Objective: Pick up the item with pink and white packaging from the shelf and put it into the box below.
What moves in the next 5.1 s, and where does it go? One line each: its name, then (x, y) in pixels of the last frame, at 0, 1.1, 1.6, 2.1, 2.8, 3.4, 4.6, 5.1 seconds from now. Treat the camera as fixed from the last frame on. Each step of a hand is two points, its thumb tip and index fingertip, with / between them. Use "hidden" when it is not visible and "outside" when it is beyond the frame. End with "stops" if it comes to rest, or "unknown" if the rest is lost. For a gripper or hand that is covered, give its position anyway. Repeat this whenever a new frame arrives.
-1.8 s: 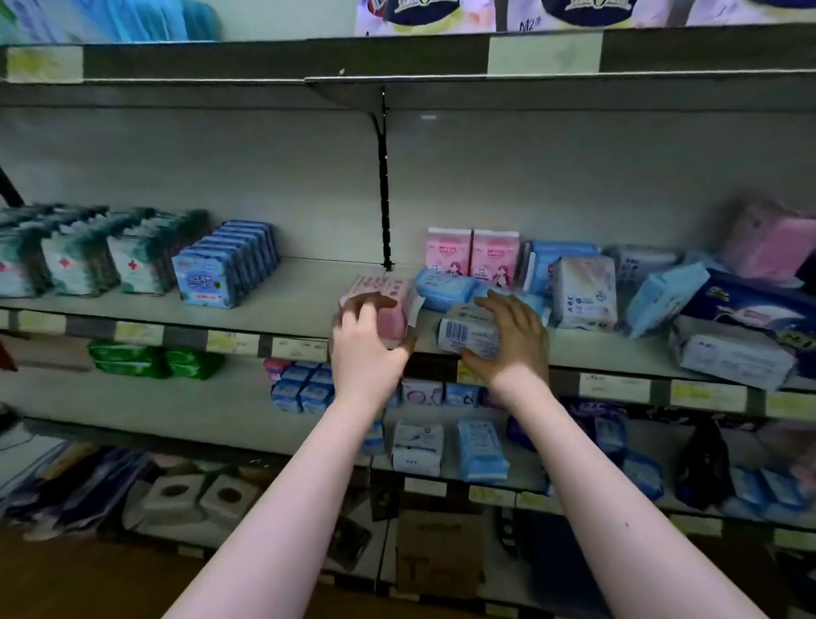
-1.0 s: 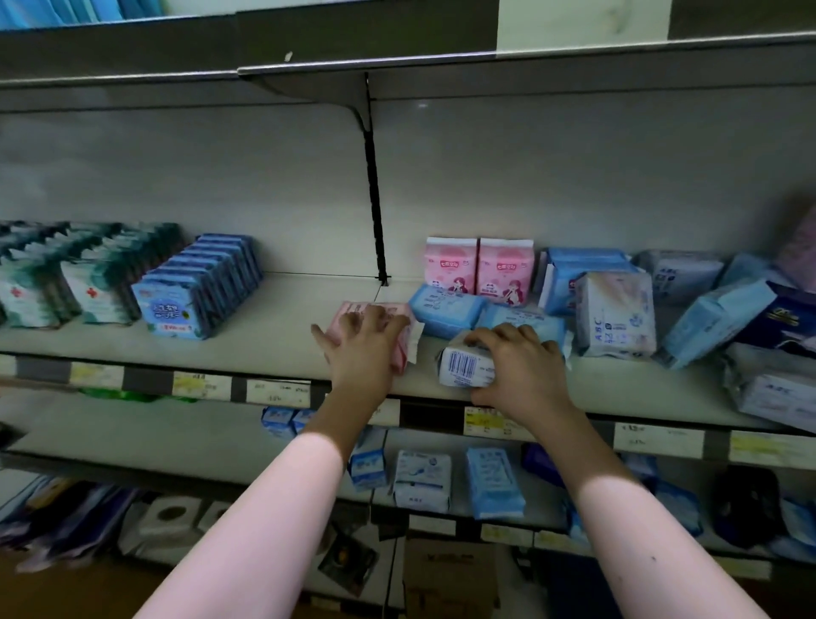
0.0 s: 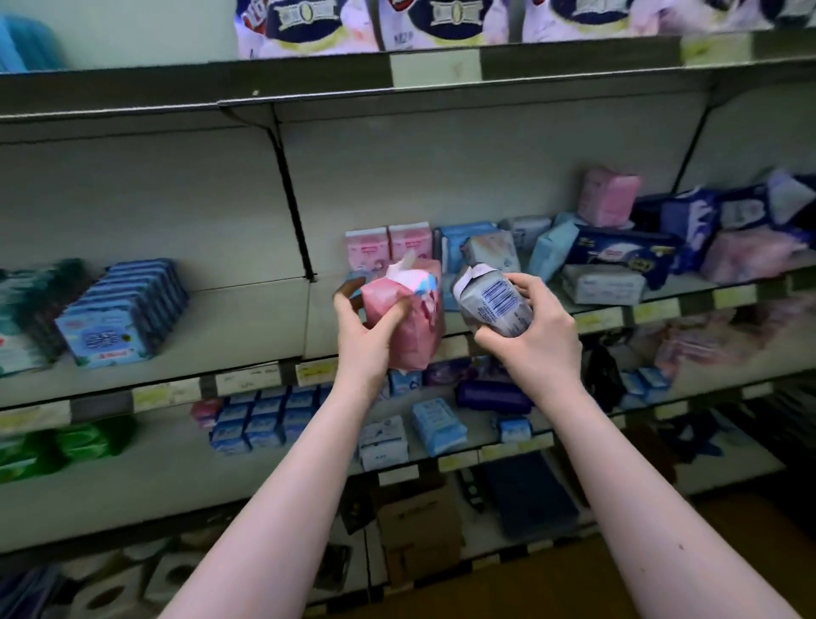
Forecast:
pink sanitary pad pack: (407, 314) outside outside outside outside outside outside outside
white ABC pad pack: (492, 301) outside outside outside outside outside outside outside
left hand: (404, 301)/(372, 279) outside/(777, 387) outside/(792, 334) outside outside outside outside outside
right hand: (479, 331)/(498, 283) outside outside outside outside outside outside outside

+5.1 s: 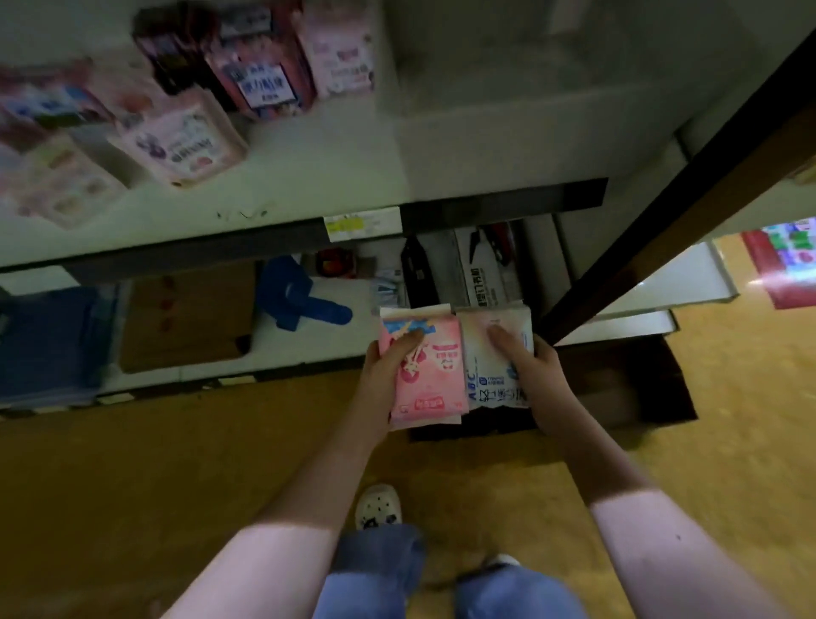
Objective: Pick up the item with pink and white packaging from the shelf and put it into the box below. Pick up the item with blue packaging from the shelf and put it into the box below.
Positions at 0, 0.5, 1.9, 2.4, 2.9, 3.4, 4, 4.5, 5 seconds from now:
pink sanitary pad pack: (423, 366) (447, 391) (430, 379) (429, 378) (431, 389) (433, 402) (433, 402) hidden hidden
white ABC pad pack: (495, 357) (491, 384) (461, 382) (461, 382) (464, 395) (464, 395) hidden hidden hidden
left hand: (426, 339)/(414, 339) (447, 361)/(434, 378) (442, 400)/(423, 373) (450, 393)/(428, 370) (437, 358)/(434, 349) (394, 295)/(397, 284) unknown
right hand: (489, 328)/(492, 332) (487, 365)/(493, 366) (471, 383)/(472, 374) (469, 378)/(471, 366) (467, 359)/(464, 344) (463, 295)/(447, 268) unknown

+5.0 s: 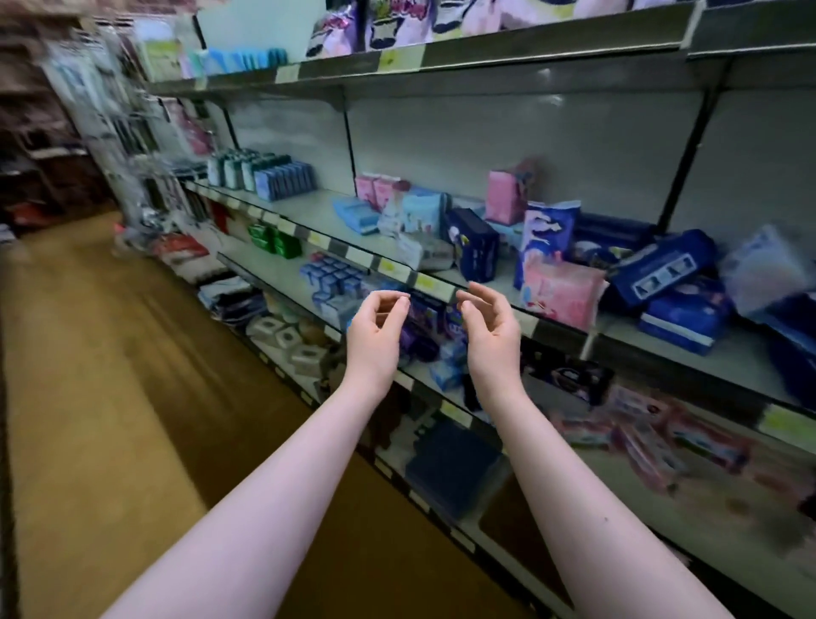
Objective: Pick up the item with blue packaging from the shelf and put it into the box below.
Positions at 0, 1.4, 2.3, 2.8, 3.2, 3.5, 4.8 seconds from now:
light blue pad pack: (351, 209) (351, 209) (357, 211) (361, 218) (362, 201) (385, 231) (713, 568)
light blue pad pack: (363, 219) (363, 219) (356, 215) (350, 207) (356, 190) (369, 212) outside
left hand: (403, 296)/(411, 296) (320, 195)/(319, 192) (333, 209)/(342, 193) (345, 208)/(354, 196) (327, 164)/(333, 168) (344, 185)/(356, 199) (741, 555)/(731, 533)
right hand: (465, 301)/(463, 284) (338, 204)/(350, 193) (345, 222)/(358, 205) (328, 206)/(350, 204) (349, 185)/(350, 183) (365, 210)/(349, 212) outside

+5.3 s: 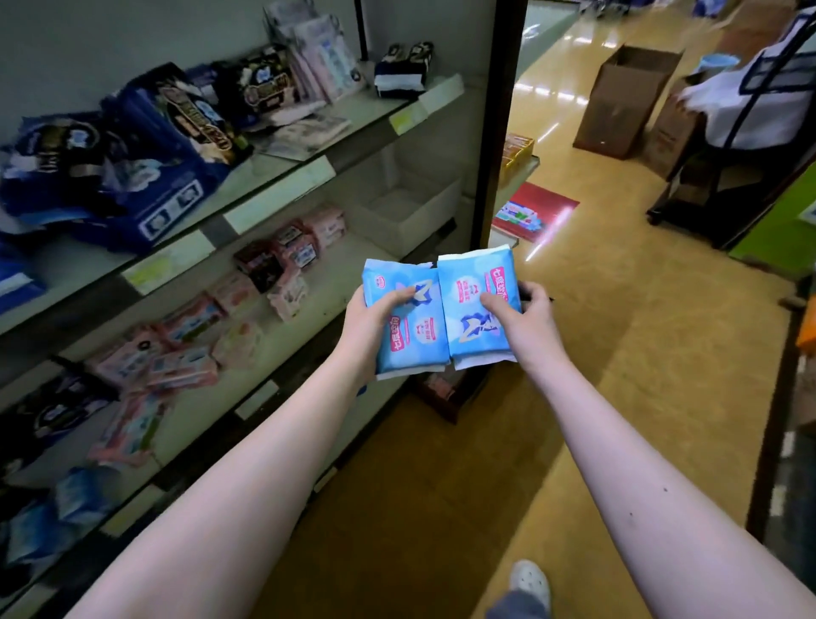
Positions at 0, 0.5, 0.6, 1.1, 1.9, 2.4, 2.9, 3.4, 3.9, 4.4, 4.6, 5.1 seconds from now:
light blue pad pack: (408, 318) (466, 267) (458, 259) (446, 234) (474, 265) (459, 339) (455, 359) (450, 368) (452, 367) (460, 378) (461, 394) (460, 387)
light blue pad pack: (481, 306) (513, 249) (503, 238) (487, 212) (496, 248) (487, 319) (473, 341) (465, 351) stops
left hand: (414, 286)/(403, 288) (460, 243)/(447, 252) (453, 235)/(444, 248) (437, 223)/(422, 233) (474, 259)/(456, 262) (460, 330)/(450, 338) (454, 352)/(443, 358) (451, 362)/(441, 364) (452, 360)/(439, 367) (436, 367)/(428, 370) (436, 370)/(428, 366) (439, 368)/(433, 365)
right hand: (484, 285)/(509, 278) (516, 228)/(524, 227) (506, 219)/(513, 218) (490, 198)/(495, 195) (497, 244)/(495, 237) (490, 317)/(490, 309) (476, 340)/(478, 333) (471, 349)/(473, 344) (467, 349)/(467, 345) (466, 370)/(457, 364) (464, 382)/(452, 378) (465, 376)/(462, 377)

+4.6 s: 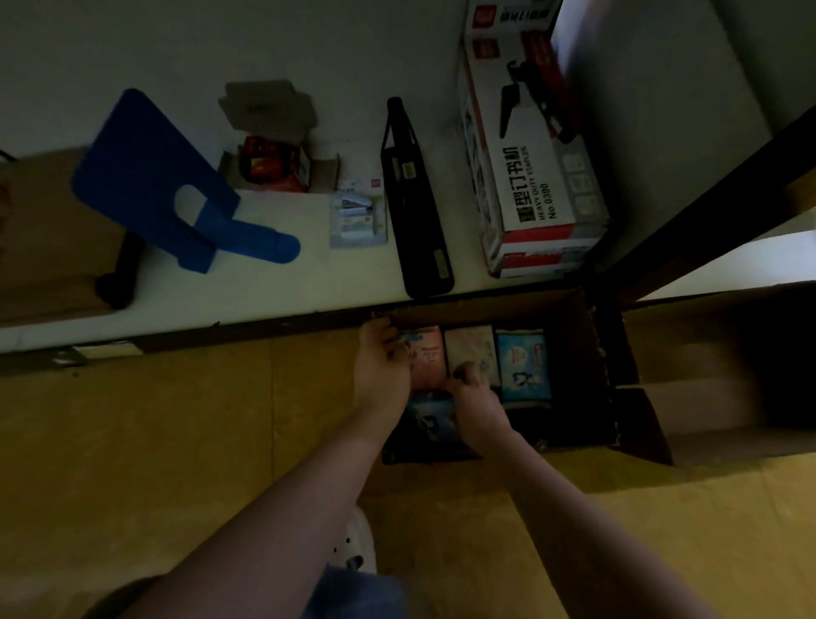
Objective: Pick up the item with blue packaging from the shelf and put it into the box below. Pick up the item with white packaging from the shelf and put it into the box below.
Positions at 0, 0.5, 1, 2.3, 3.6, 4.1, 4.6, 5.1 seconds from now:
light blue pad pack: (433, 417) (438, 410) (453, 422) (453, 422) hidden hidden hidden hidden
left hand: (395, 348)/(390, 323) (397, 353)/(399, 331) (428, 363)/(435, 345) unknown
right hand: (454, 409)/(444, 376) (459, 408)/(457, 398) (531, 426)/(512, 390) unknown

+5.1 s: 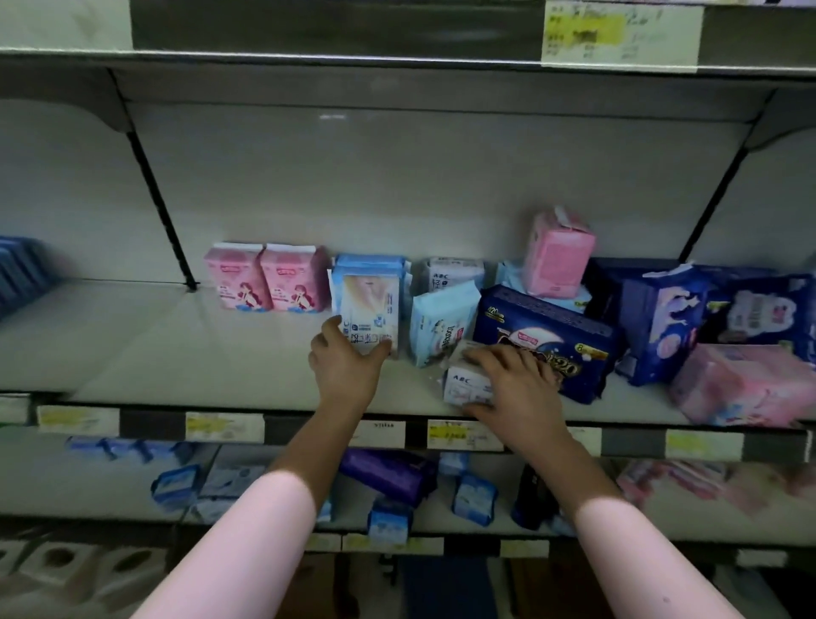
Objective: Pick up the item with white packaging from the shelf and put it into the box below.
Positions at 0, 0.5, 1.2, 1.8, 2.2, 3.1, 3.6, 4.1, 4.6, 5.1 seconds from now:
white ABC pad pack: (370, 311) (369, 311) (362, 291) (474, 305) (757, 403) outside outside outside outside outside
white ABC pad pack: (472, 376) (491, 336) (496, 348) (597, 358) outside outside outside outside outside outside
left hand: (386, 341)/(338, 320) (389, 327)/(337, 321) (387, 315)/(329, 302) (488, 345)/(437, 306) (775, 448)/(699, 393) outside outside outside outside outside
right hand: (456, 399)/(464, 341) (480, 336)/(495, 301) (533, 323)/(521, 319) (673, 338)/(613, 329) outside outside outside outside outside outside

